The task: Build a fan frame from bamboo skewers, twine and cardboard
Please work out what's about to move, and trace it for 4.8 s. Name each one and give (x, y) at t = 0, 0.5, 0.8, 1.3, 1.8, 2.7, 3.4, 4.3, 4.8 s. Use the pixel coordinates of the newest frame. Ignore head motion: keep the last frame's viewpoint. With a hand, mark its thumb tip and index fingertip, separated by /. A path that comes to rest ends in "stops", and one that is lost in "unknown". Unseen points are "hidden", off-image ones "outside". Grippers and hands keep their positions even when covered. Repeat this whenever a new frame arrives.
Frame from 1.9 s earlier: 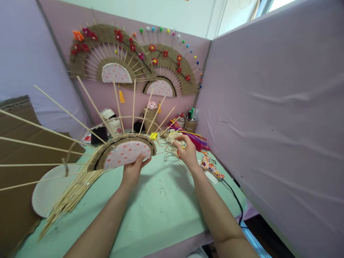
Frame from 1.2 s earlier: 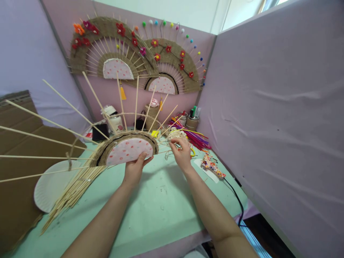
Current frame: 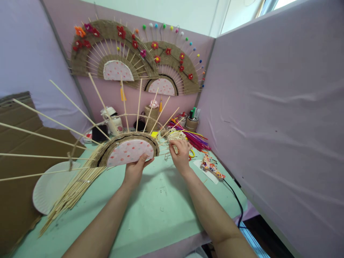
cardboard fan frame with skewers and twine: (126, 145) (126, 146) (128, 149) (131, 151) (132, 151) (126, 148) (125, 150) (159, 175) (153, 180)
left hand: (146, 153)/(143, 151) (146, 153)/(143, 150) (150, 155)/(147, 152) (152, 157)/(150, 154) (152, 156)/(150, 153) (148, 154)/(146, 152) (147, 154)/(145, 148) (151, 160)/(150, 148) (148, 155)/(148, 153)
right hand: (171, 144)/(169, 143) (175, 142)/(173, 142) (173, 142)/(172, 142) (173, 142)/(171, 144) (173, 142)/(172, 145) (181, 141)/(179, 138) (187, 145)/(188, 142) (161, 161)/(160, 157) (156, 166)/(156, 162)

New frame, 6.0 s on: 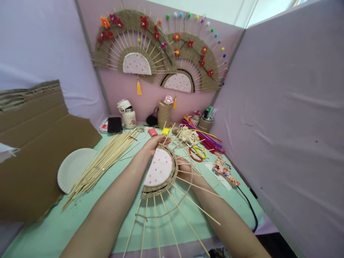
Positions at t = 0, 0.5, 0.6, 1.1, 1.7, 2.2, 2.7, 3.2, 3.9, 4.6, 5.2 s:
floral hot glue gun: (225, 172) (225, 172) (225, 172) (225, 172) (223, 170) (228, 157) (232, 129) (185, 124) (177, 125) (176, 126) (174, 126)
right hand: (168, 162)/(168, 159) (168, 161)/(168, 160) (168, 161)/(168, 160) (176, 165)/(173, 163) (225, 168)/(224, 165) (225, 161)/(226, 159) (226, 135)/(227, 139) (181, 130)/(191, 134) (174, 134)/(185, 138) stops

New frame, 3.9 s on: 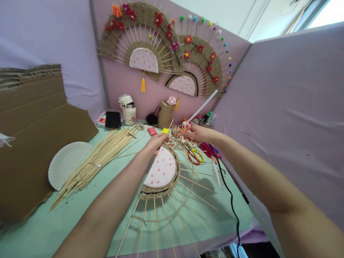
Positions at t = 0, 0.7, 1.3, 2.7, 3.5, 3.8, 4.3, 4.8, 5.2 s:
floral hot glue gun: (185, 128) (184, 128) (184, 128) (228, 164) (232, 171) stops
left hand: (170, 135)/(170, 135) (170, 135)/(170, 135) (169, 134)/(169, 135) (169, 135)/(168, 137) (170, 135)/(168, 137) (169, 135)/(168, 137) (164, 130)/(165, 133) (166, 125)/(167, 130) (166, 125)/(166, 128)
right hand: (178, 135)/(188, 140) (179, 134)/(190, 140) (178, 135)/(191, 140) (225, 164)/(226, 167) (184, 138)/(182, 139) (215, 138)/(212, 139) (200, 146)/(194, 149) (175, 142)/(173, 140) (170, 141)/(167, 136)

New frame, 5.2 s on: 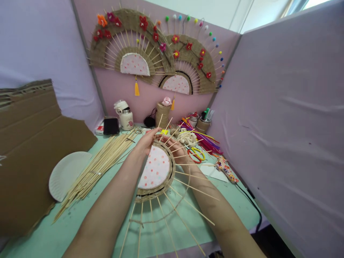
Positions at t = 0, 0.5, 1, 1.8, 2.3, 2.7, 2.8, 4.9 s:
left hand: (161, 127)/(162, 129) (160, 127)/(156, 125) (156, 125)/(153, 125) (156, 129)/(152, 130) (156, 129)/(152, 130) (161, 128)/(157, 132) (163, 130)/(158, 133) (161, 135)/(160, 134)
right hand: (167, 142)/(163, 138) (164, 144)/(161, 142) (163, 145)/(160, 144) (163, 146)/(160, 143) (163, 146)/(161, 141) (163, 143)/(161, 139) (163, 144)/(161, 141) (162, 136)/(161, 133)

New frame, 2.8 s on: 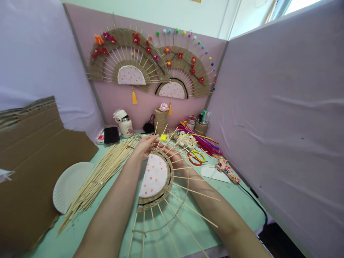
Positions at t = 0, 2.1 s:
right hand: (162, 149)/(160, 146) (160, 141)/(160, 138)

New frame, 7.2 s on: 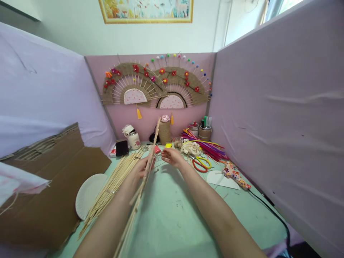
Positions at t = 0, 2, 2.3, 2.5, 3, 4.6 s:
cardboard fan frame with skewers and twine: (148, 171) (146, 188) (146, 189) (148, 189) (152, 192) (151, 194)
floral hot glue gun: (235, 175) (227, 169) (212, 174) (204, 176) (202, 177) (201, 178)
left hand: (154, 155)/(154, 157) (163, 185)/(166, 180) (164, 188)/(168, 181) (166, 190)/(171, 185) (168, 191)/(175, 189) (166, 190)/(171, 184)
right hand: (162, 147)/(163, 151) (228, 173)/(226, 179) (209, 181)/(212, 191) (202, 183)/(202, 188) (201, 184)/(198, 184) (199, 185)/(196, 183)

